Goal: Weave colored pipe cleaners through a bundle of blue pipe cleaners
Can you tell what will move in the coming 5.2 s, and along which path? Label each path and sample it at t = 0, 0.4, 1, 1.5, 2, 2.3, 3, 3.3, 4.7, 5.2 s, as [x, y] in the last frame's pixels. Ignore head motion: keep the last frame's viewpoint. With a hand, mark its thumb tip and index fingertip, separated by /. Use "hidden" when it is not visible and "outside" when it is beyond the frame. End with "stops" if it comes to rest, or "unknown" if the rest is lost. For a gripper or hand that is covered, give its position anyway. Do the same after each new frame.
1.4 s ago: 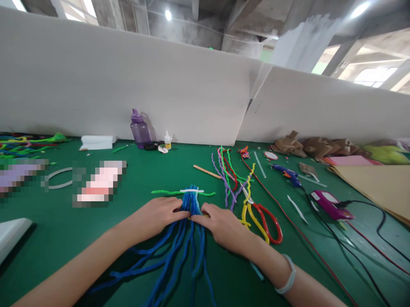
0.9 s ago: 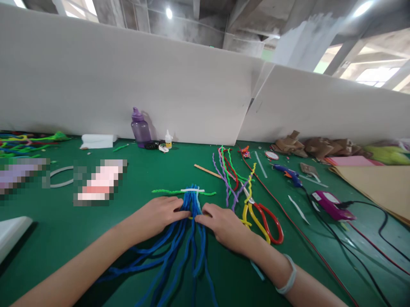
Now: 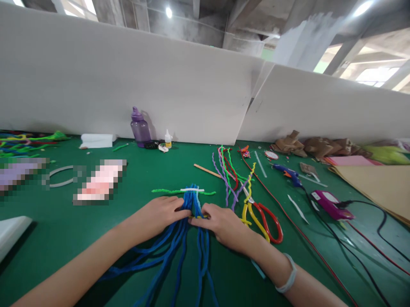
yellow pipe cleaner: [198, 217] [195, 217] [192, 216] [192, 214] [192, 209] [192, 209] [191, 206] [192, 204] stops
left hand: [178, 214]/[191, 214] [179, 212]/[195, 211] [178, 209]/[188, 206] [178, 207]/[182, 209] [179, 204]/[187, 198] [178, 204]/[185, 196] [177, 200]/[184, 195] [174, 202]/[182, 199] [180, 200]/[181, 202] [182, 200]/[190, 197]
right hand: [209, 223]/[190, 221] [212, 221]/[194, 218] [204, 218]/[200, 215] [204, 214]/[200, 214] [203, 211]/[196, 204] [203, 208]/[196, 200] [201, 205]/[197, 203] [201, 207]/[193, 199] [201, 203]/[202, 201] [199, 202]/[196, 201]

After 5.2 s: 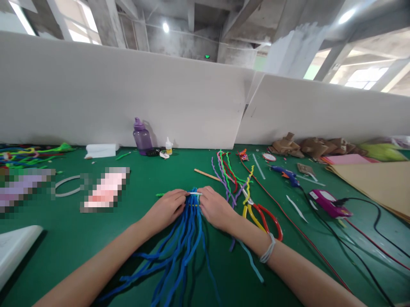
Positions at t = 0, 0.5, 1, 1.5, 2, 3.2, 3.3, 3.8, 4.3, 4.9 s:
bundle of blue pipe cleaners: [188, 235] [188, 232] [188, 228] [187, 225] [187, 223] stops
yellow pipe cleaner: [193, 206] [194, 205] [194, 203] [193, 199] [193, 198] [192, 197] [193, 198] [192, 196] [194, 196] [197, 196]
left hand: [185, 203]/[191, 200] [185, 204]/[192, 201] [183, 201]/[184, 206] [184, 198]/[182, 204] [184, 196]/[190, 196] [183, 194]/[191, 194] [183, 194]/[191, 194] [183, 195]/[186, 196] [182, 196]/[193, 193] [181, 198]/[187, 196]
right hand: [200, 205]/[198, 204] [200, 206]/[197, 206] [201, 203]/[202, 207] [201, 198]/[200, 203] [199, 197]/[193, 195] [199, 196]/[193, 194] [200, 196]/[193, 194] [199, 196]/[196, 194] [200, 199]/[194, 192] [202, 195]/[200, 199]

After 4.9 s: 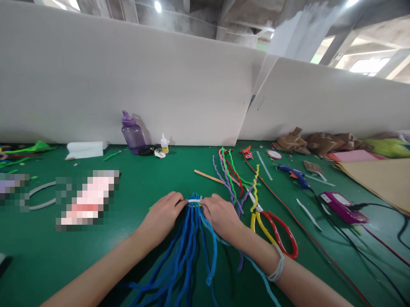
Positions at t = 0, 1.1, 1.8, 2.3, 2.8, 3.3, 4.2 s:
bundle of blue pipe cleaners: [189, 237] [189, 244] [189, 247] [189, 251] stops
yellow pipe cleaner: [199, 205] [203, 208] [201, 207] [207, 211] [206, 211] stops
left hand: [181, 208]/[188, 205] [191, 223]/[194, 212] [191, 227]/[205, 222] [189, 229]/[205, 223] [190, 224]/[203, 220] [190, 226]/[204, 221] [191, 227]/[202, 221]
right hand: [205, 205]/[203, 208] [197, 217]/[199, 207] [207, 208]/[206, 209] [210, 234]/[222, 236] [221, 233]/[218, 237] [207, 223]/[206, 228] [209, 224]/[204, 229]

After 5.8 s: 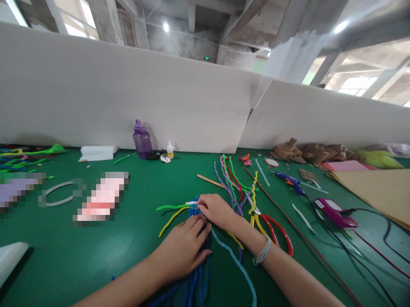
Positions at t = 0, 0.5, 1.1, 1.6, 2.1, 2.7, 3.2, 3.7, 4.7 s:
bundle of blue pipe cleaners: [194, 256] [193, 238] [192, 241] stops
yellow pipe cleaner: [188, 207] [195, 206] [196, 207] [196, 207] [199, 208] [200, 207] [199, 206] [197, 207] [228, 232]
left hand: [208, 251]/[212, 228] [188, 209]/[190, 209] stops
right hand: [200, 205]/[198, 208] [200, 206]/[199, 209] [203, 207]/[199, 209] [204, 208]/[200, 209] [208, 207]/[207, 208] [209, 205]/[206, 207] [205, 204]/[205, 205] [200, 206]/[202, 208] [202, 212]/[196, 215]

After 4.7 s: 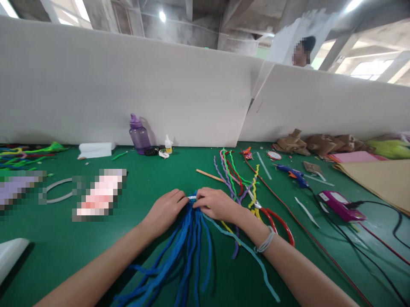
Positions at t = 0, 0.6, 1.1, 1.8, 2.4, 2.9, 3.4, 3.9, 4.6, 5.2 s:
bundle of blue pipe cleaners: [190, 236] [192, 236] [191, 237] [192, 238] [194, 238] [194, 239] [195, 239] [196, 242] [196, 242] [197, 230]
yellow pipe cleaner: [226, 227] [228, 227] [227, 228] hidden hidden hidden hidden [208, 205] stops
right hand: [200, 207]/[193, 209] [201, 206]/[196, 209] [200, 207]/[195, 210] [196, 217]/[193, 222] [196, 217]/[188, 221] [194, 221]/[183, 221] [196, 221]/[188, 227] [193, 244]/[187, 256] [190, 254]/[186, 264] [175, 297]/[176, 300]

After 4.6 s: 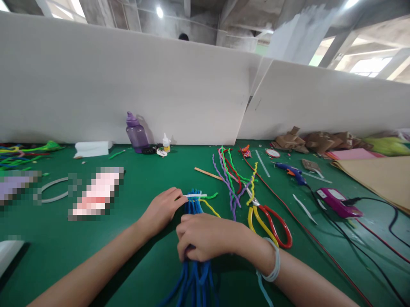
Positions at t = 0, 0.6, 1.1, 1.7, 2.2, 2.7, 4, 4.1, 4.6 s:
bundle of blue pipe cleaners: [193, 240] [195, 228] [194, 221] [192, 236] stops
yellow pipe cleaner: [206, 203] [206, 204] [206, 203] [232, 233] [227, 227] [227, 227] [230, 234] [230, 234] hidden
right hand: [187, 253]/[183, 262] [171, 295]/[173, 298] [167, 271]/[160, 273] [196, 209]/[190, 212] [198, 199]/[190, 200] [198, 199]/[191, 201] [193, 199]/[193, 202] stops

